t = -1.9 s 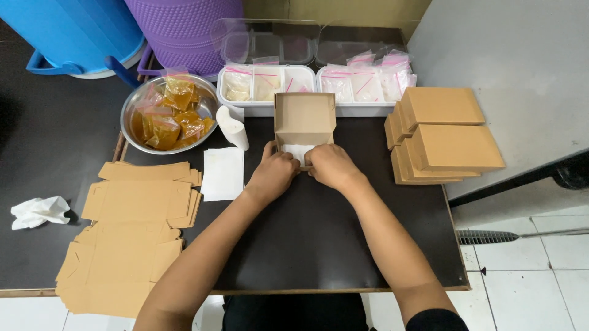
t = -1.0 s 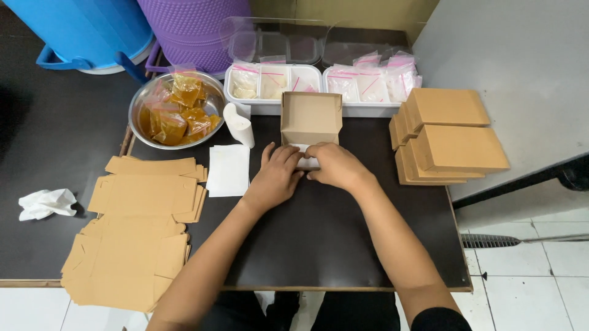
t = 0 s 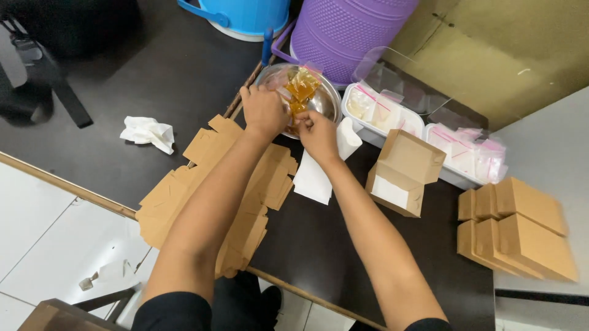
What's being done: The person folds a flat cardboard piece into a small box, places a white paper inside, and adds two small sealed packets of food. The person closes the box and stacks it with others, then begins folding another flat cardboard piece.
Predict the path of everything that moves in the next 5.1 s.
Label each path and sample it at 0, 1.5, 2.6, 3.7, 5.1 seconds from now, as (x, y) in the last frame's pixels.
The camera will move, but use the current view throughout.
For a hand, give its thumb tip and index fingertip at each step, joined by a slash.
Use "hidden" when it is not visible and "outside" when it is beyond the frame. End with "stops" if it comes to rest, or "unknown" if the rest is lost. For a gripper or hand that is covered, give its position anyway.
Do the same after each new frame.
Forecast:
packet of amber sauce: (296, 107) (408, 184) (389, 177) (377, 184) (376, 186)
left hand: (285, 107)/(275, 103) (426, 174)/(427, 169) (392, 167)/(390, 164) (382, 178)/(388, 167) (412, 138)/(419, 129)
right hand: (301, 121)/(296, 116) (425, 178)/(426, 170) (406, 189)/(410, 176) (394, 179)/(390, 177) (418, 139)/(413, 147)

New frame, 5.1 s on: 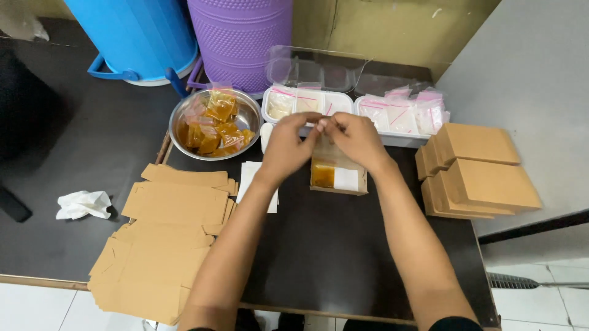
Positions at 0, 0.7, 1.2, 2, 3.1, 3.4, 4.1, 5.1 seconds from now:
zip packet of cream-colored food: hidden (284, 101) (284, 99) (350, 139) (350, 161) (351, 163) (345, 174) (331, 165)
left hand: (319, 125)/(324, 114) (276, 99)/(273, 90) (272, 96)/(274, 95) (345, 140)/(344, 131) (337, 167)/(337, 151) (334, 168)/(337, 152) (332, 177)/(339, 178) (349, 185)/(340, 179)
right hand: (326, 124)/(326, 132) (295, 97)/(297, 95) (298, 95)/(297, 89) (351, 118)/(354, 109) (354, 171)/(349, 157) (353, 157)/(351, 155) (351, 166)/(346, 164) (346, 161)/(342, 157)

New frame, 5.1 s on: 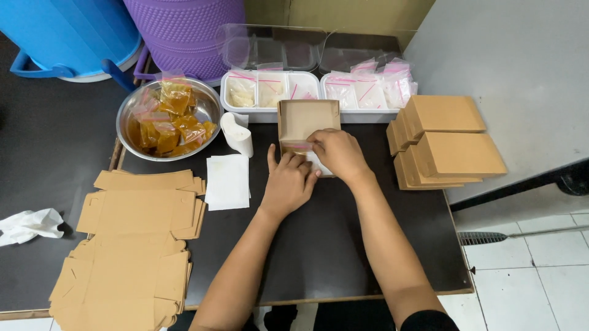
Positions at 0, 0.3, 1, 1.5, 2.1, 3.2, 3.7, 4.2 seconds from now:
zip packet of cream-colored food: (300, 152) (300, 153) (307, 161) (312, 168) stops
zip packet of white powder: hidden hidden hidden (339, 87) (354, 85) (321, 137) (320, 145) (324, 143)
left hand: (319, 171)/(311, 166) (319, 173)/(309, 166) (334, 151)/(335, 147) (325, 89)/(324, 77) (346, 83)/(352, 63) (312, 153)/(309, 146) (309, 154)/(307, 141) (312, 154)/(309, 145)
right hand: (315, 146)/(310, 143) (314, 159)/(307, 158) (362, 109)/(355, 119) (350, 101)/(350, 86) (361, 84)/(361, 82) (317, 155)/(317, 144) (322, 156)/(325, 153) (318, 152)/(322, 149)

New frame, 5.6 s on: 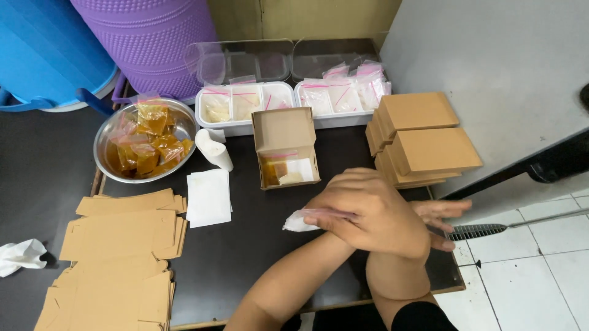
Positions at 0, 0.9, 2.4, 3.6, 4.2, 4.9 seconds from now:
small brown cardboard box: (286, 150) (286, 150) (284, 150) (295, 171) (294, 169) (284, 159)
zip packet of white powder: (306, 220) (297, 160) (294, 169) (304, 179) (304, 179) hidden
left hand: (345, 183)/(348, 175) (288, 175)/(289, 172) (303, 184)/(293, 172) (268, 166)/(264, 146) (259, 172)/(261, 147) (284, 177)/(244, 143)
right hand: (305, 220)/(307, 213) (302, 156)/(300, 152) (308, 130)/(308, 134) (320, 163)/(322, 147) (328, 173)/(323, 150) (313, 183)/(311, 162)

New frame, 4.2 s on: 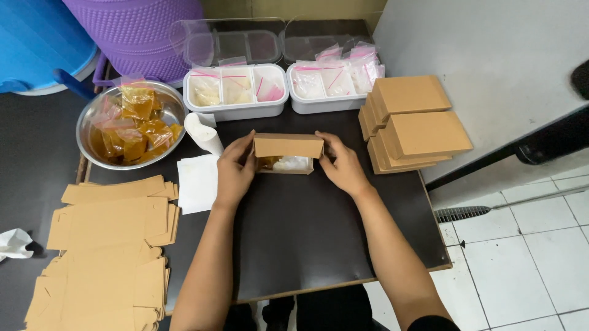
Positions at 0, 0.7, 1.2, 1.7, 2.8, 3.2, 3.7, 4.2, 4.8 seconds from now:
small brown cardboard box: (288, 153) (278, 143) (276, 143) (283, 141) (305, 143) (311, 144) (310, 144) (309, 144) (305, 146)
left hand: (253, 156)/(255, 131) (278, 161)/(237, 126) (296, 176)/(237, 132) (299, 168)/(249, 133) (287, 166)/(266, 138) (288, 167)/(270, 138) (287, 166)/(269, 138) (280, 167)/(273, 138) (281, 158)/(279, 149)
right hand: (322, 157)/(317, 133) (307, 166)/(305, 146) (292, 172)/(295, 146) (299, 163)/(302, 142) (296, 162)/(296, 145) (300, 160)/(300, 143) (299, 161)/(296, 145) (301, 161)/(307, 140) (326, 146)/(333, 144)

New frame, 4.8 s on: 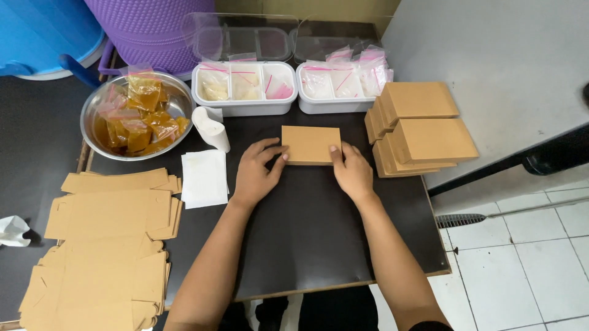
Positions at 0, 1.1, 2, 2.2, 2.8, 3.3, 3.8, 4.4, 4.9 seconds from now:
small brown cardboard box: (311, 145) (305, 145) (427, 208) (422, 200) (421, 194) (418, 200) stops
left hand: (286, 156)/(285, 147) (278, 161)/(269, 132) (404, 223)/(384, 194) (403, 217)/(382, 189) (404, 213)/(385, 188) (361, 234)/(359, 226) (207, 280)/(191, 255) outside/(117, 321) outside/(124, 322)
right hand: (332, 146)/(338, 145) (334, 146)/(329, 139) (441, 217)/(455, 211) (437, 211)/(452, 204) (434, 208)/(455, 207) (431, 217)/(413, 231) (196, 251)/(195, 245) (140, 330)/(135, 302) (149, 326)/(128, 300)

